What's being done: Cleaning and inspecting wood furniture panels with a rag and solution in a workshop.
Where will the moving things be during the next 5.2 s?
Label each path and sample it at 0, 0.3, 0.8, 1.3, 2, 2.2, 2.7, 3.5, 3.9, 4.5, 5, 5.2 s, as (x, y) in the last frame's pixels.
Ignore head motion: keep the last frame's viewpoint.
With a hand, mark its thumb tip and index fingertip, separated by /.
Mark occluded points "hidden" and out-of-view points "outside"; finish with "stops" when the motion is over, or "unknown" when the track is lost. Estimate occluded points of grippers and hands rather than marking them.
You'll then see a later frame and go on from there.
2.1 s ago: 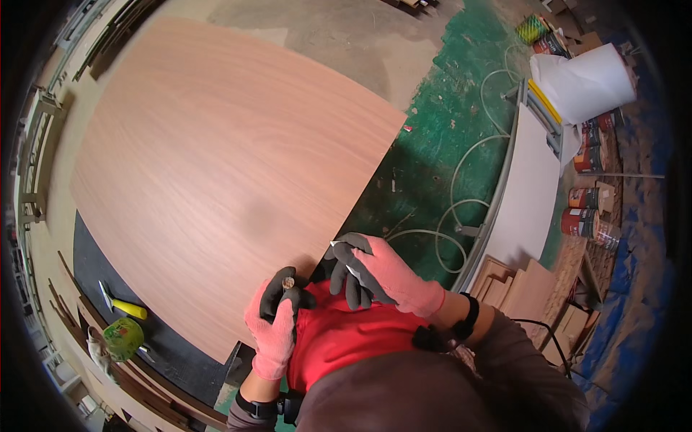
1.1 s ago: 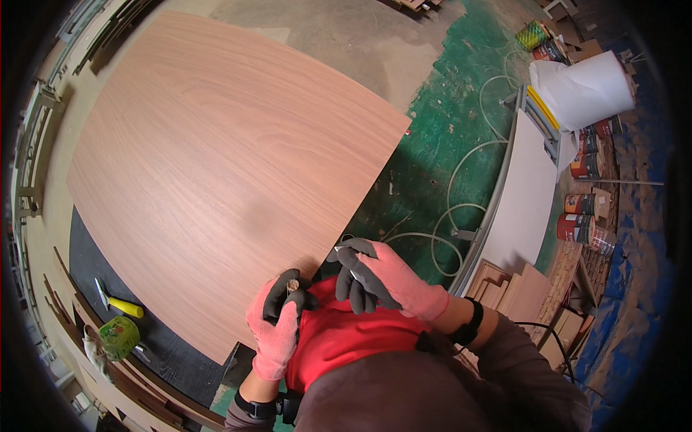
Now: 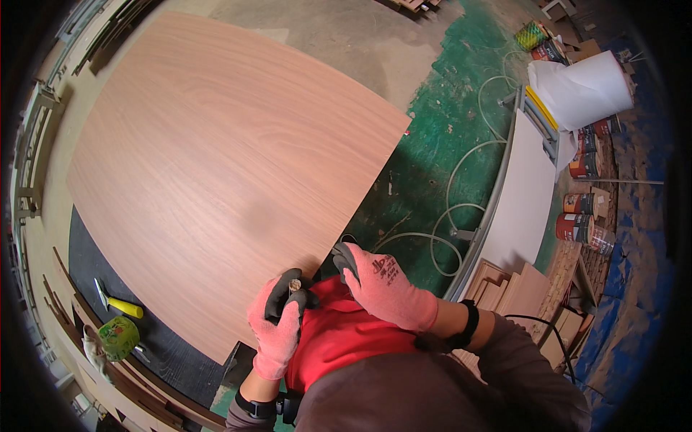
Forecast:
small metal scraper blade: hidden hidden hidden hidden hidden hidden (347, 262) (342, 246) (340, 253) (340, 254) (339, 254) hidden
right hand: (345, 272)/(345, 246) (344, 271)/(346, 246) (343, 264)/(347, 246) (342, 274)/(345, 250) (344, 275)/(345, 253) (350, 264)/(353, 244) (348, 247)/(338, 258) (351, 244)/(338, 257) (349, 253)/(335, 262) (347, 245)/(334, 260) (352, 259)/(334, 260) (346, 247)/(334, 262)

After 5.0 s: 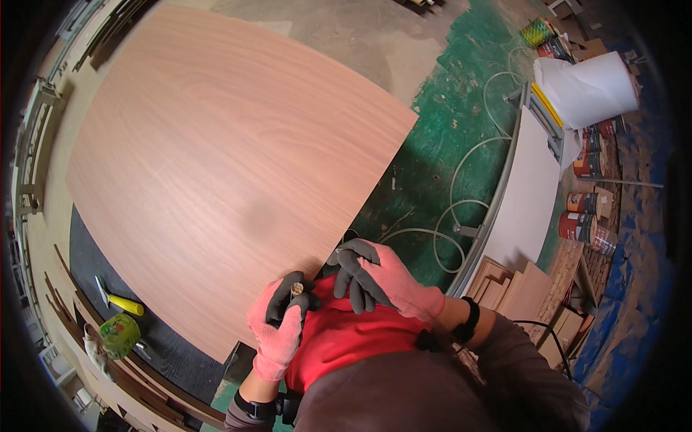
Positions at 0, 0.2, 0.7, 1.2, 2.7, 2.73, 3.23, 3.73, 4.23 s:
right hand: (355, 260)/(337, 260) (349, 247)/(337, 263) (345, 247)/(339, 268) (350, 243)/(339, 262) (355, 266)/(338, 265) (355, 265)/(338, 264) (351, 262)/(339, 256) (348, 266)/(342, 251) (357, 259)/(339, 257)

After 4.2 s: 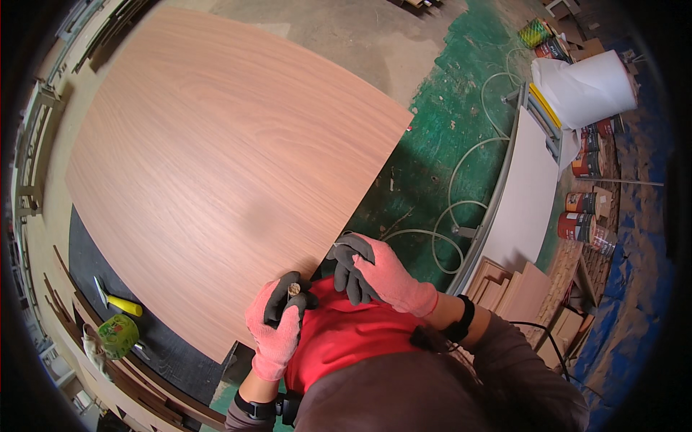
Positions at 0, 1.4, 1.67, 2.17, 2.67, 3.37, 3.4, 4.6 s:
dark touch-up filler stick: hidden (294, 289) (294, 291) (294, 291) (293, 290) (290, 293) (289, 292) (271, 302)
small metal scraper blade: (341, 246) hidden hidden hidden hidden (366, 212) (368, 211) (436, 153)
right hand: (354, 258)/(336, 256) (351, 253)/(345, 246) (350, 257)/(343, 250) (340, 268)/(342, 243) (345, 264)/(348, 244) (382, 201)/(368, 198) (384, 193)/(367, 192) (467, 114)/(444, 111)

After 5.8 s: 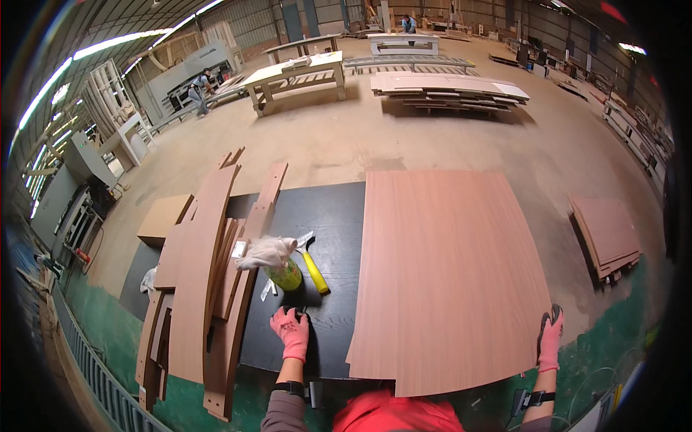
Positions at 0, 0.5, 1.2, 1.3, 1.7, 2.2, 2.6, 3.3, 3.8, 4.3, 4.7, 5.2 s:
large wood-grain panel: (452, 279) (451, 280) (437, 284) (442, 283) (454, 288) (550, 289) (603, 317) (618, 281) (616, 247) (604, 234) (594, 241) (584, 243)
left hand: (305, 317)/(294, 311) (353, 316)/(342, 300) (347, 311)/(338, 304) (343, 306)/(337, 306) (341, 301)/(341, 315) (478, 300)/(471, 316) (580, 303)/(578, 313) (597, 267)/(595, 274) (601, 249)/(600, 255) (596, 241)/(596, 247) (593, 259)/(591, 261) (587, 280)/(582, 280)
right hand: (549, 319)/(556, 307) (547, 325)/(550, 329) (494, 390)/(493, 392) (486, 390)/(478, 395) (491, 385)/(479, 388) (556, 385)/(549, 386) (614, 371)/(607, 372) (636, 315)/(631, 321) (636, 259)/(633, 266) (624, 248)/(624, 253) (617, 258)/(617, 260) (615, 256)/(616, 256)

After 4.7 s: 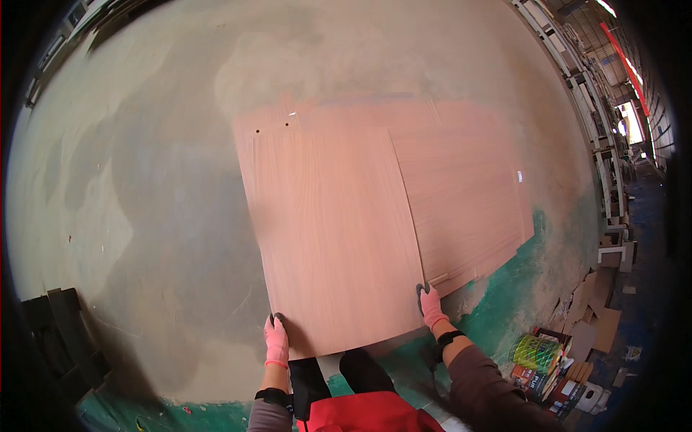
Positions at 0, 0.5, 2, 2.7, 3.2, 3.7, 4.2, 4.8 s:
large wood-grain panel: (333, 238) (308, 230) (341, 231) (332, 228) (335, 226) (334, 226) (333, 221) (366, 221)
left hand: (277, 316)/(276, 313) (293, 327)/(281, 320) (282, 334)/(283, 331) (276, 329)/(284, 334) (281, 329)/(283, 327) (285, 326)/(280, 321) (263, 301)/(262, 300) (347, 266)/(341, 238)
right hand: (421, 289)/(424, 287) (418, 281)/(426, 272) (407, 307)/(417, 303) (424, 280)/(421, 286) (422, 281)/(420, 285) (421, 277)/(417, 282) (386, 311)/(401, 296) (465, 274)/(471, 276)

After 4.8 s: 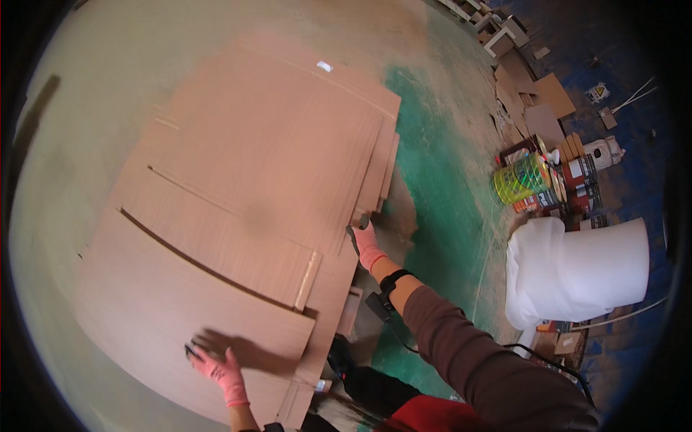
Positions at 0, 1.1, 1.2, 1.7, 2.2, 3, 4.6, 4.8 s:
smaller wood-grain panel: (276, 140) (272, 146) (274, 145) (270, 149) (255, 162) stops
left hand: (223, 356)/(187, 348) (270, 247)/(248, 223) (272, 247)/(248, 222) (270, 247)/(245, 222) (176, 374)/(160, 383) (212, 406)/(209, 405) (221, 409)/(220, 407) (219, 406)/(217, 402)
right hand: (342, 228)/(354, 217) (327, 218)/(343, 202) (327, 217)/(345, 201) (323, 220)/(338, 202) (323, 274)/(331, 248) (301, 316)/(302, 317) (302, 327)/(309, 324) (308, 311)/(308, 318)

